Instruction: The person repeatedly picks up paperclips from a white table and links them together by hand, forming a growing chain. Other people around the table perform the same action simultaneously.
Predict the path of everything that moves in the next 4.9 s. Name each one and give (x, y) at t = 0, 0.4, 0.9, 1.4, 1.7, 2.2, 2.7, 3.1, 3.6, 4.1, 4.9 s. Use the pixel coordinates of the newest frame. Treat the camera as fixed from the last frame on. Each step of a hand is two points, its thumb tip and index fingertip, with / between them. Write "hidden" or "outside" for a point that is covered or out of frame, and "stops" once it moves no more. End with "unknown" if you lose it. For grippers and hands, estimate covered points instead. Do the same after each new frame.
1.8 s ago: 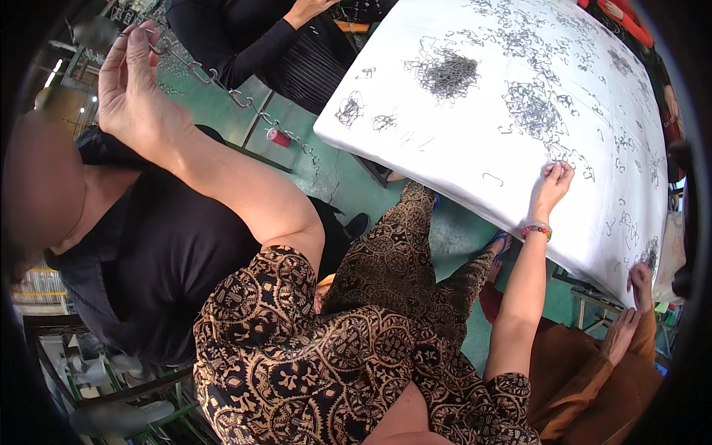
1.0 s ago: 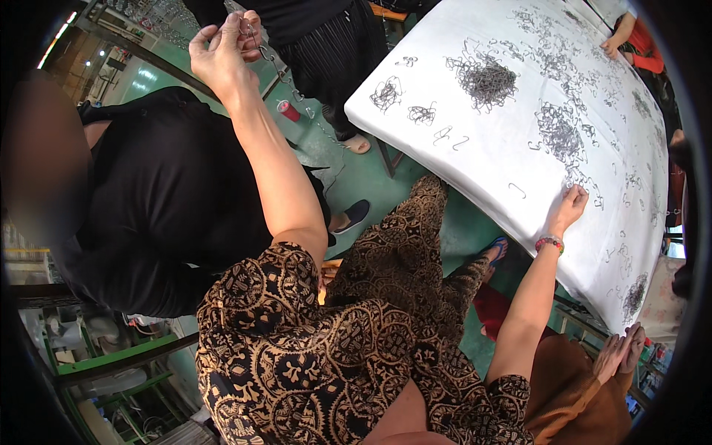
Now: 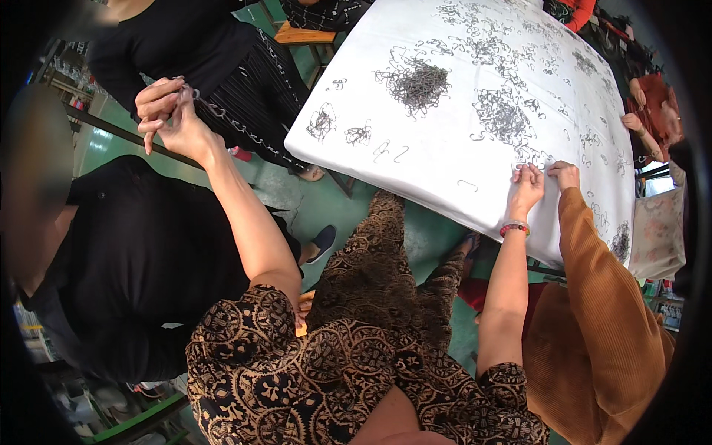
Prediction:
long chain of metal clips: (239, 128) (214, 104) hidden hidden hidden hidden hidden hidden hidden hidden hidden
left hand: (187, 90)/(173, 91) (408, 110)/(414, 105) (408, 113)/(412, 108) (358, 119)/(363, 111) (422, 88)/(424, 85) (426, 148)/(432, 146) (342, 134)/(345, 129) (346, 125)/(347, 121) (344, 121)/(342, 119) (344, 136)/(346, 130) (355, 127)/(360, 122)

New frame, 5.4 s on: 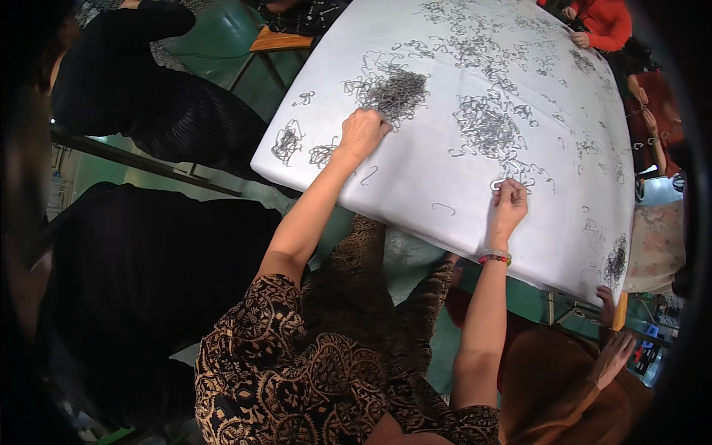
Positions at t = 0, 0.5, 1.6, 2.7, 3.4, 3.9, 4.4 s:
short chain of metal clips: (497, 185) (499, 182) (469, 264) (465, 266) (472, 270) (462, 271) (463, 279)
left hand: (383, 127)/(378, 125) (384, 118)/(386, 116) (458, 258)/(464, 255) (455, 265)/(458, 259) (459, 275)/(462, 267) (387, 123)/(386, 121) (399, 124)/(400, 120)
right hand: (506, 181)/(505, 179) (508, 182)/(508, 178) (478, 268)/(485, 259) (500, 211)/(496, 201) (482, 266)/(497, 247) (476, 271)/(478, 269) (473, 280)/(475, 275)

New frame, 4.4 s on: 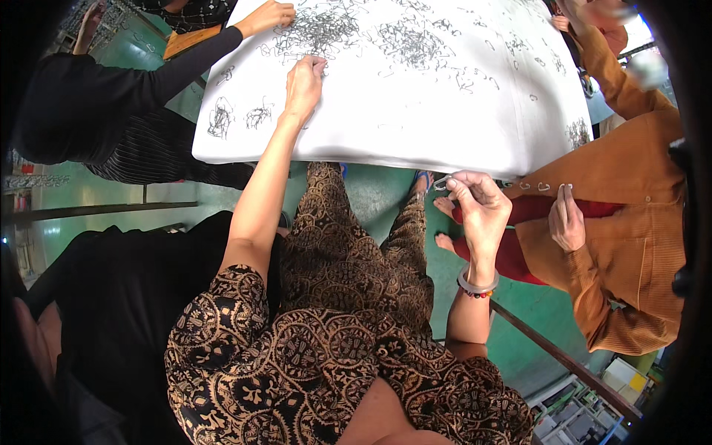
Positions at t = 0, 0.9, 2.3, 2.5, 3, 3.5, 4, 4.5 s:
short chain of metal clips: (442, 184) (445, 166) (462, 176) (451, 167) (443, 178) (438, 196) (459, 181) (452, 190)
left hand: (321, 63)/(321, 61) (436, 162)/(438, 157) (450, 181)/(450, 174) (440, 163)/(442, 144) (314, 73)/(310, 75) (320, 75)/(321, 74) (452, 179)/(454, 173) (449, 187)/(451, 180)
right hand: (452, 181)/(452, 175) (443, 176)/(450, 163) (480, 173)/(475, 163) (479, 168)/(479, 156) (471, 177)/(474, 172) (468, 192)/(469, 183) (464, 188)/(468, 178) (487, 154)/(483, 145)

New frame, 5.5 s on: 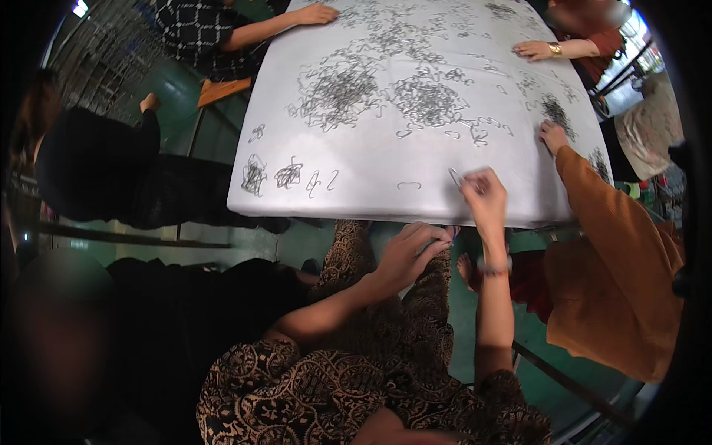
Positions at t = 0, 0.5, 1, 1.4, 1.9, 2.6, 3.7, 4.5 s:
short chain of metal clips: (449, 241) (457, 235) (440, 238) (454, 243) (461, 242) (462, 252) (443, 243) (463, 246)
metal wire clip: (455, 177) (463, 234) hidden hidden hidden hidden hidden hidden
left hand: (440, 245)/(441, 239) (448, 246)/(450, 237) (327, 129)/(326, 127) (364, 141)/(362, 143) (453, 241)/(457, 237) (456, 251)/(461, 245) (339, 133)/(339, 124) (448, 240)/(451, 232)
right hand: (463, 183)/(466, 176) (466, 242)/(475, 232) (465, 245)/(474, 240) (464, 249)/(473, 243) (459, 251)/(472, 245) (463, 137)/(458, 121) (475, 240)/(489, 229) (467, 256)/(480, 245)

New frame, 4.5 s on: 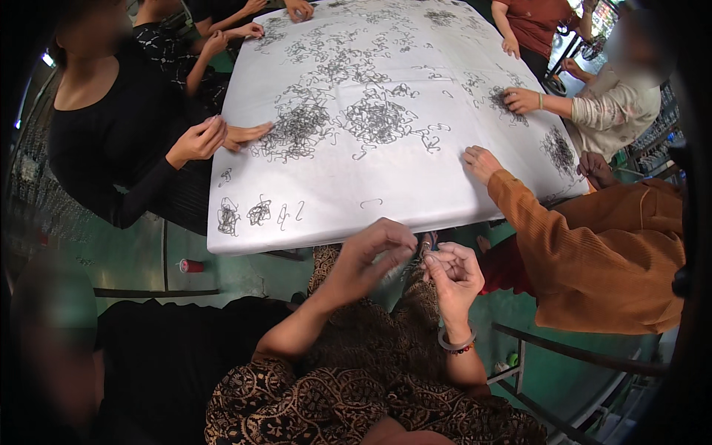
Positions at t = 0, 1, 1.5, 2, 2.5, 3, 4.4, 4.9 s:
short chain of metal clips: (424, 249) (432, 253) (436, 255) (408, 253) (400, 259) (420, 247) hidden (412, 236)
metal wire clip: hidden hidden hidden hidden hidden hidden (429, 131) (445, 213)
left hand: (404, 246)/(406, 239) (402, 260)/(404, 253) (428, 252)/(431, 244) (372, 201)/(373, 188) (309, 162)/(307, 157) (407, 249)/(414, 240) (406, 233)/(409, 229) (409, 237)/(410, 229)
right hand: (429, 258)/(439, 244) (435, 156)/(436, 151) (448, 253)/(455, 233) (444, 242)/(444, 239) (419, 253)/(416, 247) (423, 250)/(424, 246) (438, 140)/(431, 125) (446, 216)/(460, 183)

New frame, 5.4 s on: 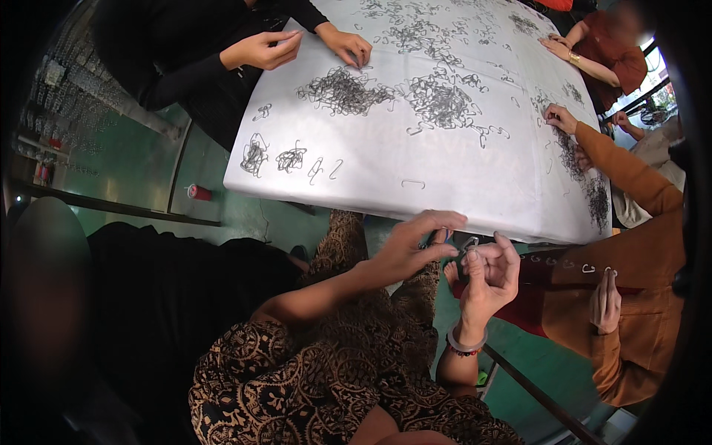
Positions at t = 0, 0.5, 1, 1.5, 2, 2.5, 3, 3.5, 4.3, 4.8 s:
short chain of metal clips: (458, 247) (447, 242) (439, 239) (459, 236) (462, 238) (466, 240) (457, 236) (446, 247) (440, 256) (470, 253)
metal wire clip: hidden hidden hidden hidden (477, 140) (477, 242) (476, 241) (465, 249) (460, 254) hidden
metal wire clip: hidden hidden hidden hidden hidden hidden hidden hidden (384, 134) (472, 251)
left hand: (450, 243)/(456, 228) (386, 103)/(384, 104) (441, 219)/(445, 215) (445, 234)/(447, 234) (447, 244)/(450, 241) (458, 240)/(461, 232) (431, 194)/(434, 173) (368, 93)/(364, 89) (384, 129)/(383, 126) (465, 253)/(469, 247)
right hand: (469, 254)/(494, 234) (460, 250)/(479, 236) (449, 238)/(468, 221) (462, 243)/(479, 228) (473, 145)/(475, 146) (490, 237)/(489, 226) (485, 240)/(489, 234) (476, 254)/(477, 243) (470, 251)/(471, 237) (471, 255)/(474, 246)

